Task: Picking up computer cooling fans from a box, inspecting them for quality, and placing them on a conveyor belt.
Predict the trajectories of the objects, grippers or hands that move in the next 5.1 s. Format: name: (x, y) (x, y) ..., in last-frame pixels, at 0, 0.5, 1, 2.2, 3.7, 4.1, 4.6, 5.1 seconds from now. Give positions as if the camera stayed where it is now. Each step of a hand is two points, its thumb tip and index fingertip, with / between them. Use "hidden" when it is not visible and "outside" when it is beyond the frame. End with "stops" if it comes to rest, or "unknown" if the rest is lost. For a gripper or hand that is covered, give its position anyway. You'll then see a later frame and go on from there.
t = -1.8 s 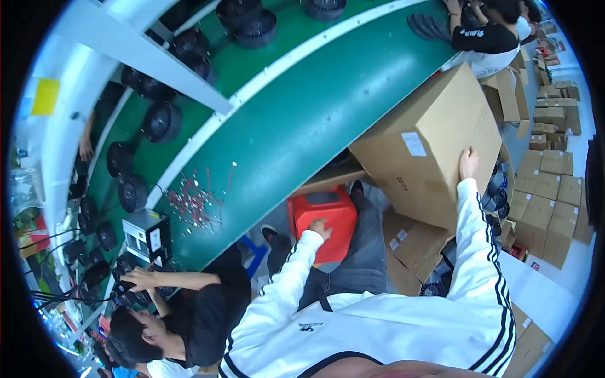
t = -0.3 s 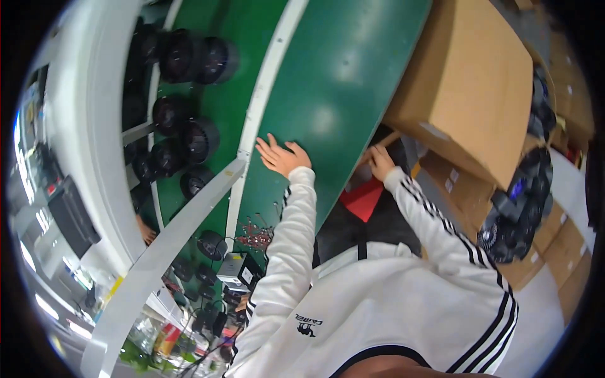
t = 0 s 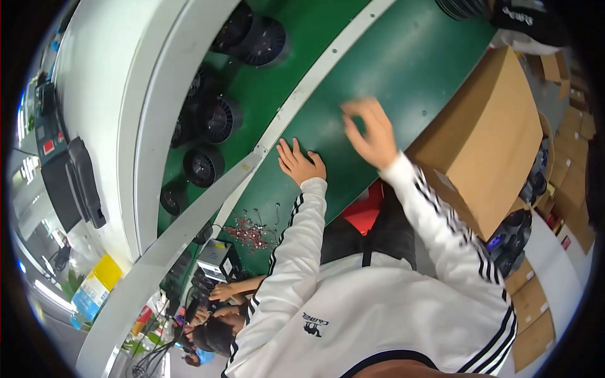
pair of black cooling fans: (251, 36) (251, 36) (266, 20) (372, 169) hidden hidden hidden hidden
pair of black cooling fans: hidden hidden hidden hidden (199, 61) (234, 34) (346, 129) (342, 148)
pair of black cooling fans: (200, 163) (200, 163) (200, 163) (200, 163) (200, 163) (200, 163) (200, 163) (210, 130)
left hand: (307, 155)/(291, 142) (314, 152)/(300, 138) (313, 150)/(299, 136) (298, 150)/(286, 138) (306, 158)/(294, 147) (306, 158)/(297, 147) (196, 144)/(189, 139) (209, 114)/(204, 112)
right hand: (350, 120)/(349, 111) (273, 13)/outside (304, 12)/(302, 3) (371, 173)/(377, 170) (217, 31)/(222, 25) (245, 18)/(250, 10) (346, 126)/(349, 122) (338, 151)/(345, 147)

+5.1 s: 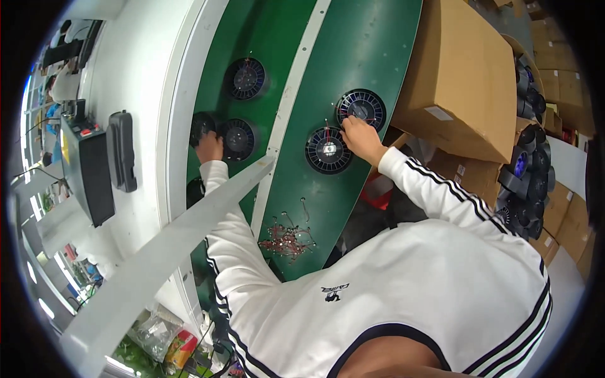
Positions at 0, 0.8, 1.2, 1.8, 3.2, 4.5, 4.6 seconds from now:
large cardboard box: (458, 80) (458, 80) (458, 80) (458, 80) (477, 74) (470, 81) (470, 83)
pair of black cooling fans: (345, 130) (377, 165) hidden hidden hidden hidden hidden
pair of black cooling fans: (223, 136) (230, 243) (366, 235) (397, 169) hidden hidden hidden
black cooling fan: (246, 78) (246, 78) (246, 78) (319, 108) hidden hidden hidden
left hand: (218, 138)/(214, 137) (209, 251)/(213, 249) (350, 248)/(348, 249) (395, 177)/(390, 179) (425, 88)/(405, 76) (445, 99)/(407, 101) (444, 95)/(405, 96)
right hand: (342, 134)/(347, 128) (384, 167)/(383, 164) (337, 127)/(332, 118) (342, 111)/(338, 103) (495, 97)/(500, 90) (494, 25)/(497, 32) (492, 25)/(495, 31)

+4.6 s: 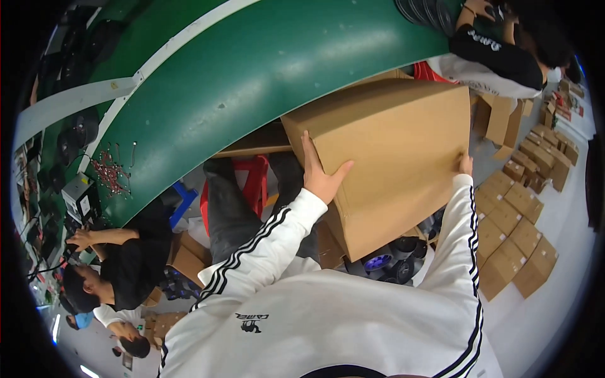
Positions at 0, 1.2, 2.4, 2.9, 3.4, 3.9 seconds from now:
large cardboard box: (388, 161) (395, 163) (406, 179) (394, 165) (408, 172) (404, 183)
left hand: (345, 151)/(302, 119) (341, 182)/(333, 162) (334, 169)/(334, 164) (348, 198)/(348, 181) (335, 193)/(331, 179) (343, 189)/(340, 184)
right hand: (463, 139)/(460, 145) (476, 175)/(472, 177) (338, 218)/(362, 207) (354, 228)/(373, 216) (354, 215)/(362, 205) (360, 218)/(364, 208)

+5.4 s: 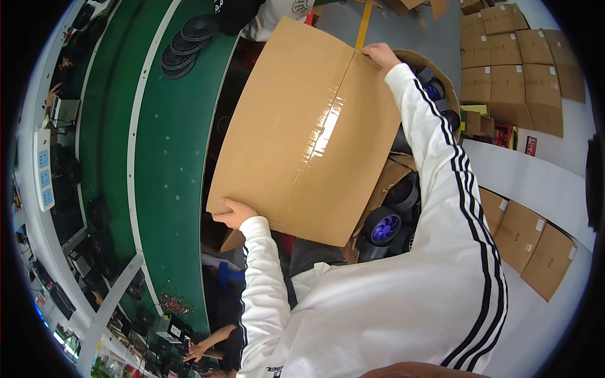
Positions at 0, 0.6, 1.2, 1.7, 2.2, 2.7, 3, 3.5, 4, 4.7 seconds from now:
large cardboard box: (307, 137) (311, 144) (314, 147) (320, 156) (326, 156) (329, 162) (322, 169) (316, 168) (328, 157) (327, 158)
left hand: (220, 199)/(213, 207) (225, 200)/(217, 211) (248, 215)/(238, 208) (299, 223)/(275, 214) (302, 220)/(286, 216) (297, 219)/(287, 218) (302, 221)/(289, 219) (301, 222)/(290, 223) (300, 220)/(295, 224) (296, 218)/(290, 220)
right hand: (363, 50)/(359, 49) (368, 49)/(367, 47) (294, 172)/(293, 148) (299, 161)/(298, 138) stops

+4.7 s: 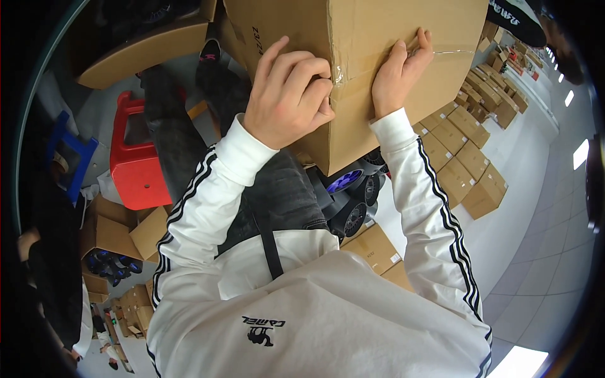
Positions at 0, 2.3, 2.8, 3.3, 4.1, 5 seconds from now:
large cardboard box: (364, 66) (347, 23) stops
strip of packing tape: (430, 54) (430, 54) (430, 54) (405, 59) (405, 52) (540, 177)
left hand: (318, 93)/(320, 89) (33, 171)/(36, 169) (30, 126)/(32, 124) (45, 78)/(47, 76) (135, 76)/(135, 75) (522, 66)/(506, 47)
right hand: (400, 43)/(420, 32) (293, 54)/(281, 63) (291, 69)/(280, 77) (284, 57)/(269, 60) (267, 38)/(242, 47) (531, 218)/(522, 221)

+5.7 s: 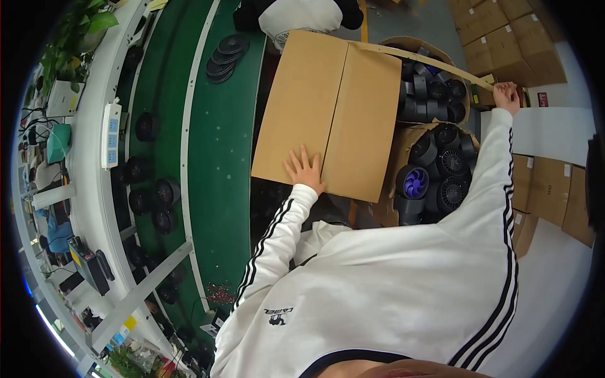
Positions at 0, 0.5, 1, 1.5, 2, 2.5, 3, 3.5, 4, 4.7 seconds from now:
large cardboard box: (328, 115) (320, 123) (319, 118) (330, 121) (294, 112) stops
strip of packing tape: (425, 60) (395, 48) (399, 73) hidden hidden hidden hidden hidden hidden hidden
pair of black cooling fans: hidden hidden hidden hidden hidden hidden hidden (208, 182) (280, 221) hidden
pair of black cooling fans: (165, 205) (165, 205) (165, 205) (165, 205) (165, 205) (165, 205) (165, 205) (165, 205) (155, 180) (274, 256)
left hand: (322, 184)/(315, 155) (312, 192)/(307, 163) (309, 191)/(305, 162) (324, 187)/(320, 159) (213, 199)/(199, 199) (216, 199)/(200, 199) (217, 193)/(201, 193) (153, 194)/(143, 192) (144, 190)/(140, 188) (252, 260)/(250, 263)
right hand: (514, 90)/(513, 82) (439, 60)/(442, 60) (446, 49)/(443, 45) (360, 43)/(363, 46) (278, 96)/(274, 92) (150, 141)/(151, 140) (146, 146)/(144, 146) (213, 171)/(217, 170) (282, 221)/(282, 219) (176, 164)/(169, 160)

